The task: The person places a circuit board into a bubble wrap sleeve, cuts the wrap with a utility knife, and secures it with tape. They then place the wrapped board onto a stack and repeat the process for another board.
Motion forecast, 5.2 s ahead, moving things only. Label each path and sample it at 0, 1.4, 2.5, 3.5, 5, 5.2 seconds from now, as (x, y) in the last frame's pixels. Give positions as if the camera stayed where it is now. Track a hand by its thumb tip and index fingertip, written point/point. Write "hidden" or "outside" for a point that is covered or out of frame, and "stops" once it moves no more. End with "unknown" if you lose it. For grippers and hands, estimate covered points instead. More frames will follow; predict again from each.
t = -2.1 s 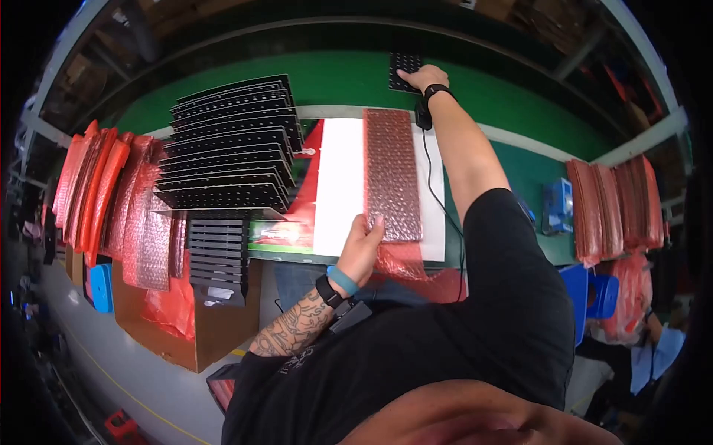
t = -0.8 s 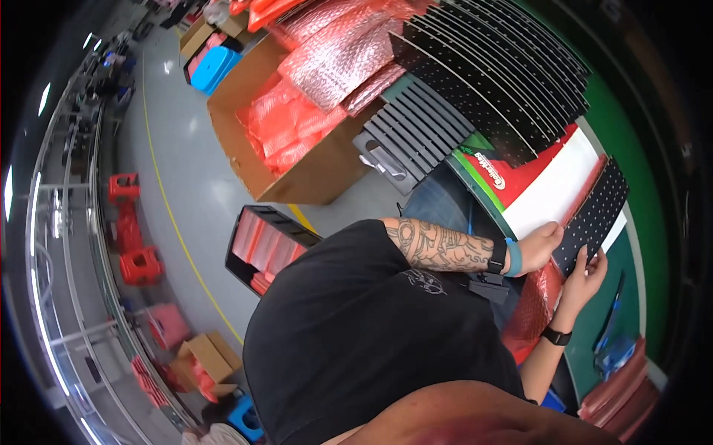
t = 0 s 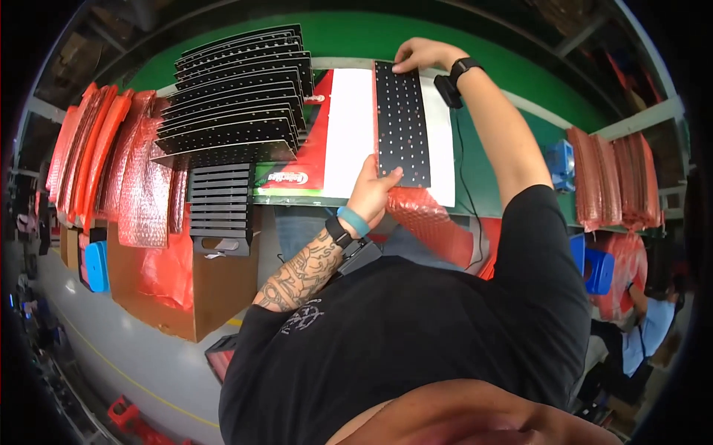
pink bubble-wrapped bundle of boards: (379, 128) (425, 170) (416, 137) (410, 118) (425, 126) (430, 127)
long pink bubble wrap strip: (432, 226) (478, 234) (424, 225) (420, 219) (425, 206) (428, 203)
left hand: (399, 169)/(394, 151) (410, 141)/(424, 128) (389, 174)/(420, 179) (408, 208)/(411, 209) (412, 213)/(415, 210) (422, 210)/(418, 208)
right hand: (394, 72)/(399, 63) (440, 148)/(433, 141) (419, 205)/(433, 157) (418, 170)/(424, 149) (424, 165)/(432, 137) (426, 166)/(437, 138)

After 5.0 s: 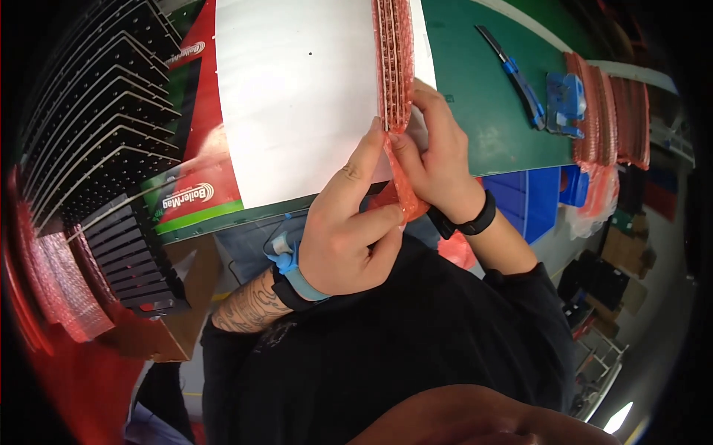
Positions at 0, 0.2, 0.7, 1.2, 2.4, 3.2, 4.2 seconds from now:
pink bubble-wrapped bundle of boards: (393, 61) (404, 64) (402, 67) (411, 71) (407, 67) (407, 71) (366, 20)
long pink bubble wrap strip: (403, 195) (408, 193) (412, 196) (412, 196) (412, 196) (412, 196) (376, 190)
left hand: (387, 219)/(391, 216) (405, 218)/(396, 214) (401, 187)/(382, 205) (384, 162)/(426, 114) (374, 167)/(405, 117) (371, 161)/(393, 122) (339, 171)/(311, 117)
right hand: (393, 123)/(407, 78) (398, 126)/(416, 80) (400, 129)/(416, 85) (408, 135)/(418, 90) (402, 137)/(410, 90) (396, 129)/(411, 87) (380, 123)/(397, 73)

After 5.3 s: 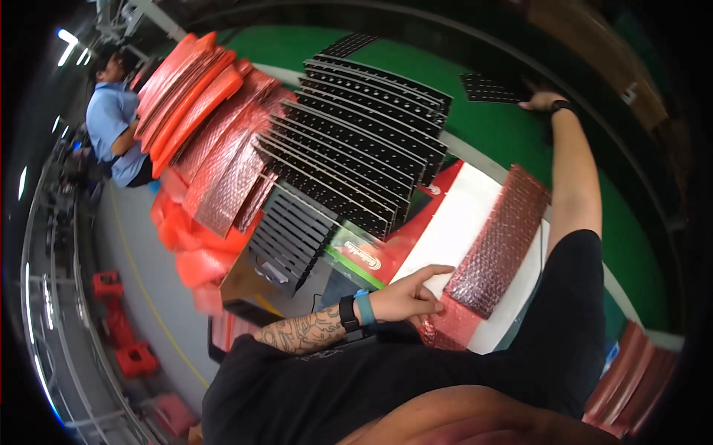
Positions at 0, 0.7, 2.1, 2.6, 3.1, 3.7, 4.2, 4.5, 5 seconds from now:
pink bubble-wrapped bundle of boards: (501, 243) (498, 245) (474, 237) (478, 244) (477, 239) (484, 232) (480, 434) (566, 341) (504, 297)
black circuit board: (495, 89) (542, 80) (498, 239) (503, 240) (500, 236) (510, 237) outside hidden hidden
long pink bubble wrap strip: (446, 328) (446, 328) (446, 328) (446, 328) (446, 328) (446, 328) (481, 367) (509, 373) (458, 367)
left hand: (438, 309)/(449, 270) (441, 307)/(456, 270) (452, 295)/(459, 278) (458, 296)/(464, 280) (456, 298)/(465, 281) (457, 288)/(460, 261) (512, 311)/(538, 288) (537, 320)/(557, 309) (471, 317)/(492, 318)
right hand: (522, 106)/(523, 73) (582, 105)/(585, 84) (518, 187)/(525, 160) (520, 185)/(524, 163) (520, 184)/(524, 153) (537, 196)/(543, 165) unknown

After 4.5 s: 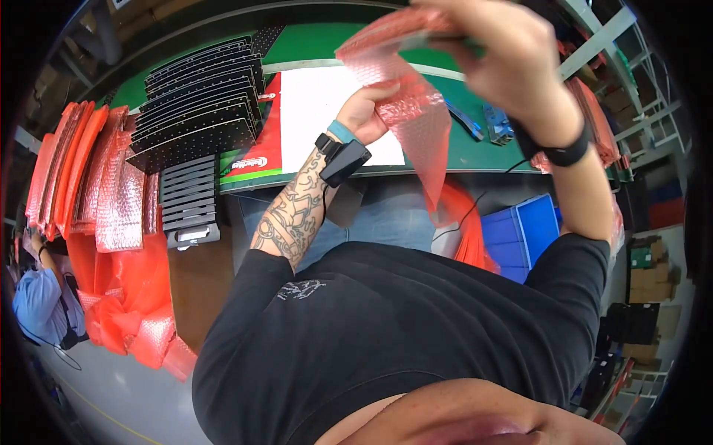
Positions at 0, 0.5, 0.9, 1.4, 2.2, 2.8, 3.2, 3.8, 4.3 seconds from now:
pink bubble-wrapped bundle of boards: (396, 33) (383, 104) (381, 104) (379, 105) (387, 115) (385, 108) (383, 106) (377, 99) (373, 95)
long pink bubble wrap strip: (421, 128) (393, 180) (384, 187) (384, 186) (382, 188) (384, 190) (388, 190) (395, 181) (395, 181)
left hand: (399, 85)/(411, 77) (365, 141)/(383, 134) (367, 172)/(377, 161) (362, 168)/(373, 167) (364, 172)/(358, 159) (366, 173)/(340, 140) (366, 173)/(340, 142) (339, 85)/(325, 81) (340, 82)/(327, 77)
right hand: (446, 40)/(437, 4) (390, 141)/(379, 123) (379, 147)/(368, 114) (388, 158)/(370, 122) (385, 171)/(380, 164) (390, 174)/(391, 155) (393, 172)/(396, 154) (388, 83)/(385, 78) (362, 79)/(363, 69)

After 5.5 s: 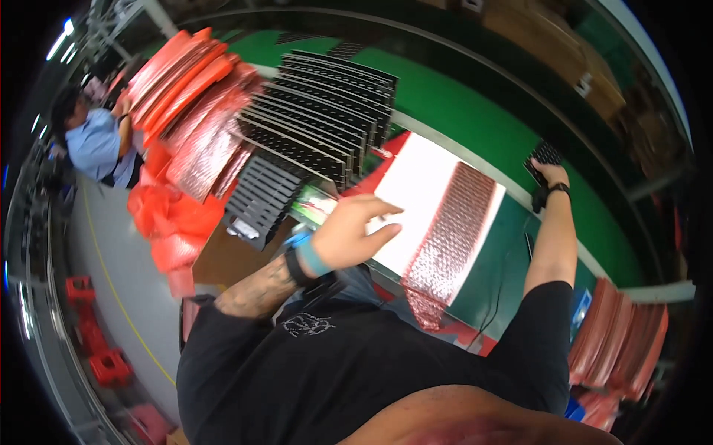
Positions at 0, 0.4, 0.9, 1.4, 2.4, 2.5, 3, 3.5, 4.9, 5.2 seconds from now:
pink bubble-wrapped bundle of boards: (455, 234) (455, 234) (455, 234) (455, 234) (459, 243) (462, 235) (463, 224) (459, 221) (457, 199) (457, 199)
black circuit board: (544, 159) (534, 138) (132, 218) (153, 199) hidden hidden hidden hidden hidden hidden
blue utility knife: (528, 247) (528, 247) (528, 247) (528, 247) (535, 275) (541, 283) (473, 328) (463, 352) (532, 257) (521, 266)
long pink bubble wrap strip: (427, 308) (427, 308) (427, 308) (427, 308) (427, 308) (427, 308) (443, 294) (431, 307) (420, 320) (406, 311)
left hand: (394, 225)/(394, 204) (262, 208)/(235, 189) (277, 207)/(245, 184) (276, 209)/(243, 186) (421, 277)/(439, 262) (425, 265)/(441, 249) (422, 280)/(425, 256) (420, 274)/(430, 249) (385, 302)/(395, 302) (349, 287)/(362, 284)
right hand: (531, 159)/(544, 166) (550, 147)/(551, 143) (338, 196)/(317, 174) (322, 189)/(309, 167) (531, 285)/(544, 282) (530, 286)/(540, 284) (456, 321)/(465, 316) (455, 342)/(457, 341) (542, 259)/(544, 255) (546, 219)/(550, 221)

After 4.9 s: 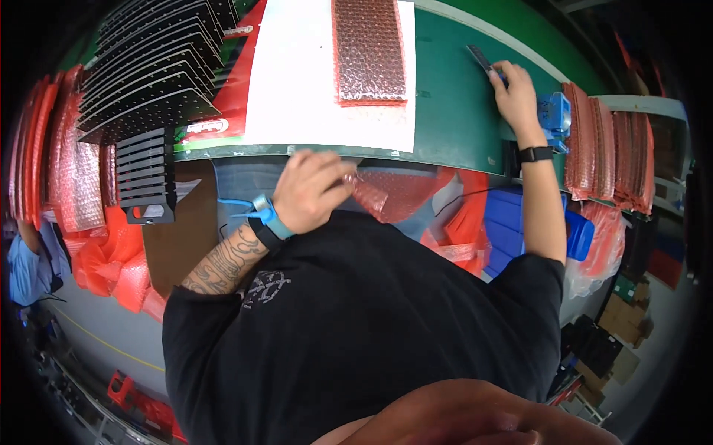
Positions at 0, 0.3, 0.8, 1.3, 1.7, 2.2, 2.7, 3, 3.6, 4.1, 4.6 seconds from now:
blue utility knife: (490, 69) (478, 79) stops
black circuit board: outside outside outside hidden (80, 193) (87, 181) hidden hidden hidden hidden hidden
black circuit board: hidden outside outside outside outside outside outside outside hidden (78, 212) (81, 207)
long pink bubble wrap strip: (388, 191) (368, 188) (397, 179) (363, 158) (362, 151) (362, 154) (338, 175) (341, 169) (348, 157) (356, 161) (356, 157)
left hand: (336, 191)/(347, 185) (293, 196)/(305, 185) (330, 189)/(332, 181) (320, 167)/(314, 152) (321, 161)/(316, 152) (320, 164)/(315, 156) (317, 163)/(315, 151) (315, 153)/(317, 139) (313, 158)/(315, 143) (312, 170)/(308, 159) (306, 166)/(302, 155)
right hand: (496, 76)/(497, 71) (482, 33)/(486, 36) outside outside (192, 106)/(132, 119) (186, 109)/(135, 113) outside outside outside (164, 129)/(126, 132) (167, 120)/(133, 121)

